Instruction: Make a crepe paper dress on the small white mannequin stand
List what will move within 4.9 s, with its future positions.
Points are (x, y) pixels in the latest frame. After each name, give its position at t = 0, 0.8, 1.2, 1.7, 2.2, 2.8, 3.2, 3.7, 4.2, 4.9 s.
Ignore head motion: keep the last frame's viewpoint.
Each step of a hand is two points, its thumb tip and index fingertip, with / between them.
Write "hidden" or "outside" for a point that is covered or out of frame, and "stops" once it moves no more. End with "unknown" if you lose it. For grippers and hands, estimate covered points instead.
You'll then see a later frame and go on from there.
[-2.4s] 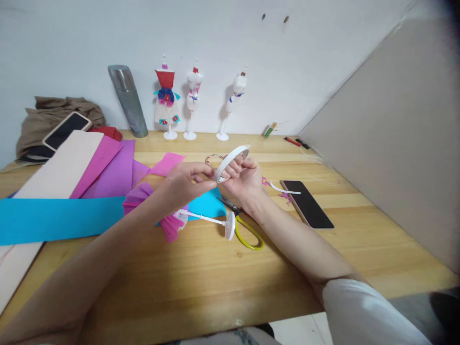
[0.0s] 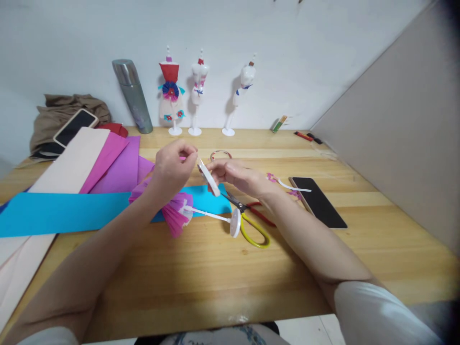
white tape roll: (208, 177) (218, 159) (229, 151) (226, 156) (233, 156) (220, 148) (226, 160) (228, 162) (219, 160) (222, 164)
scissors with red and yellow handles: (248, 215) (248, 215) (248, 215) (248, 215) (248, 215) (248, 215) (248, 215) (248, 215) (248, 215) (285, 198)
left hand: (195, 156)/(195, 160) (167, 136)/(165, 137) (173, 138)/(169, 140) (190, 150)/(185, 154) (208, 160)/(202, 162) (197, 148)/(194, 153) (212, 156)/(203, 164) (216, 160)/(206, 169) (206, 156)/(199, 164) (211, 159)/(205, 165)
right hand: (220, 170)/(207, 177) (232, 164)/(229, 170) (239, 155)/(241, 163) (246, 160)/(242, 167) (258, 148)/(254, 167) (239, 157)/(239, 161) (252, 142)/(231, 144) (242, 145)/(234, 144) (248, 195)/(256, 200) (284, 195)/(267, 200)

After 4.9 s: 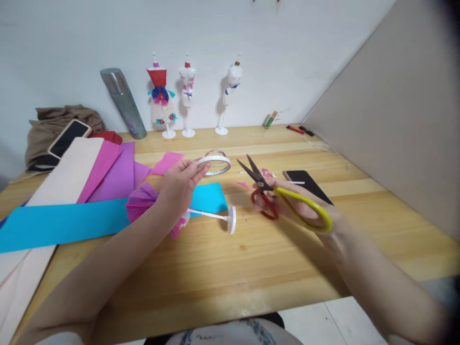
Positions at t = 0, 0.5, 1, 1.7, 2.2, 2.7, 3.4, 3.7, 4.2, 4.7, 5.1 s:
white tape roll: (213, 165) (217, 167) (225, 173) (226, 176) (217, 168) (224, 162) (244, 179) (239, 182) (226, 187) stops
scissors with red and yellow handles: (275, 193) (247, 193) (246, 191) (246, 197) (244, 197) (243, 204) (243, 216) stops
small mannequin in pink and purple crepe paper dress: (171, 213) (171, 213) (171, 213) (171, 213) (171, 213) (171, 213) (171, 213) (171, 213) (171, 213) (165, 214) (198, 213)
short strip of white tape: hidden hidden hidden hidden hidden hidden (195, 151) (167, 128) (172, 130) (193, 150) (215, 190)
left hand: (203, 160)/(197, 166) (205, 164)/(199, 170) (215, 168)/(207, 178) (220, 173)/(210, 184) (214, 167)/(206, 178) (207, 160)/(205, 165) (195, 148)/(191, 150) (160, 132)/(159, 138) (163, 131)/(162, 139) (190, 148)/(185, 155) (220, 194)/(208, 192)
right hand: (274, 190)/(260, 196) (252, 179)/(231, 198) (252, 174)/(225, 192) (237, 185)/(235, 195) (233, 206)/(240, 199) unknown

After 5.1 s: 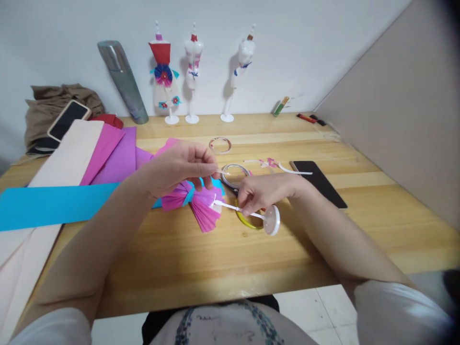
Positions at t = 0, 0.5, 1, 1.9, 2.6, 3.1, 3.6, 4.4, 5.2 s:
short strip of white tape: (221, 173) (221, 173) (223, 168) (227, 181) (231, 176) (228, 184) (214, 208) (214, 205) (211, 205)
left hand: (227, 177)/(213, 176) (221, 178)/(210, 175) (224, 174)/(214, 173) (214, 180)/(220, 153) (198, 192)/(194, 202) (197, 195)/(197, 207) (195, 192)/(193, 197) (192, 190)/(197, 195) (198, 191)/(196, 194)
right hand: (243, 215)/(253, 217) (229, 171)/(232, 175) (223, 171)/(232, 174) (233, 182)/(244, 189) (233, 178)/(246, 184) (234, 183)/(244, 190) (230, 208)/(234, 214) (230, 203)/(232, 210) (223, 204)/(224, 209)

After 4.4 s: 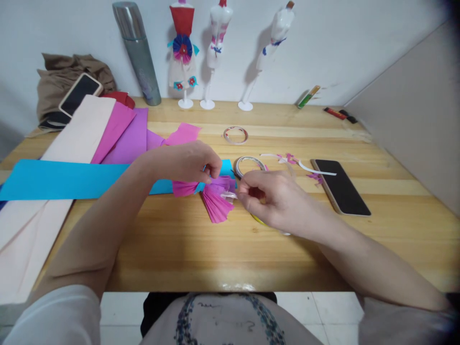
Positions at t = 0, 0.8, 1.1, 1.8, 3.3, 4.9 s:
short strip of white tape: (229, 196) (223, 196) (223, 193) hidden (221, 198) (218, 196)
left hand: (205, 178)/(210, 184) (211, 180)/(210, 182) (212, 178)/(211, 181) (207, 179)/(208, 182) (202, 189)/(204, 198) unknown
right hand: (247, 196)/(249, 203) (237, 196)/(237, 201) (235, 194)/(236, 200) unknown

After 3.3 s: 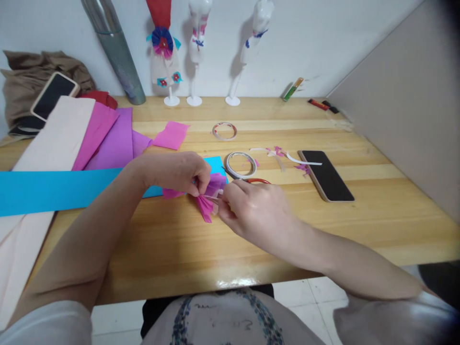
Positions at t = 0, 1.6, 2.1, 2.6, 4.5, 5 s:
right hand: (226, 196)/(230, 202) (215, 195)/(221, 200) (226, 200)/(228, 208) (216, 200)/(217, 207) (214, 200)/(216, 209) (221, 198)/(222, 210)

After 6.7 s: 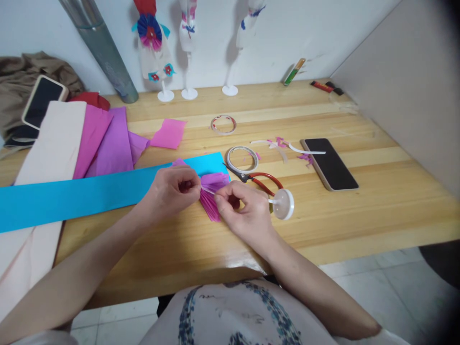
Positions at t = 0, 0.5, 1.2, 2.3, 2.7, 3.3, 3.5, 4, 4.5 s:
short strip of white tape: (208, 190) (225, 188) (213, 196) (212, 200) (211, 200) (210, 202) (209, 200) (206, 198) hidden
left hand: (193, 187)/(193, 197) (198, 188)/(204, 191) (201, 207)/(207, 209) (193, 209)/(199, 215) unknown
right hand: (220, 196)/(220, 207) (237, 191)/(241, 205) (227, 194)/(231, 212) (219, 202)/(227, 217) (216, 201)/(226, 215) (214, 207)/(223, 219) (213, 202)/(224, 213) (211, 198)/(221, 211) (209, 194)/(222, 207)

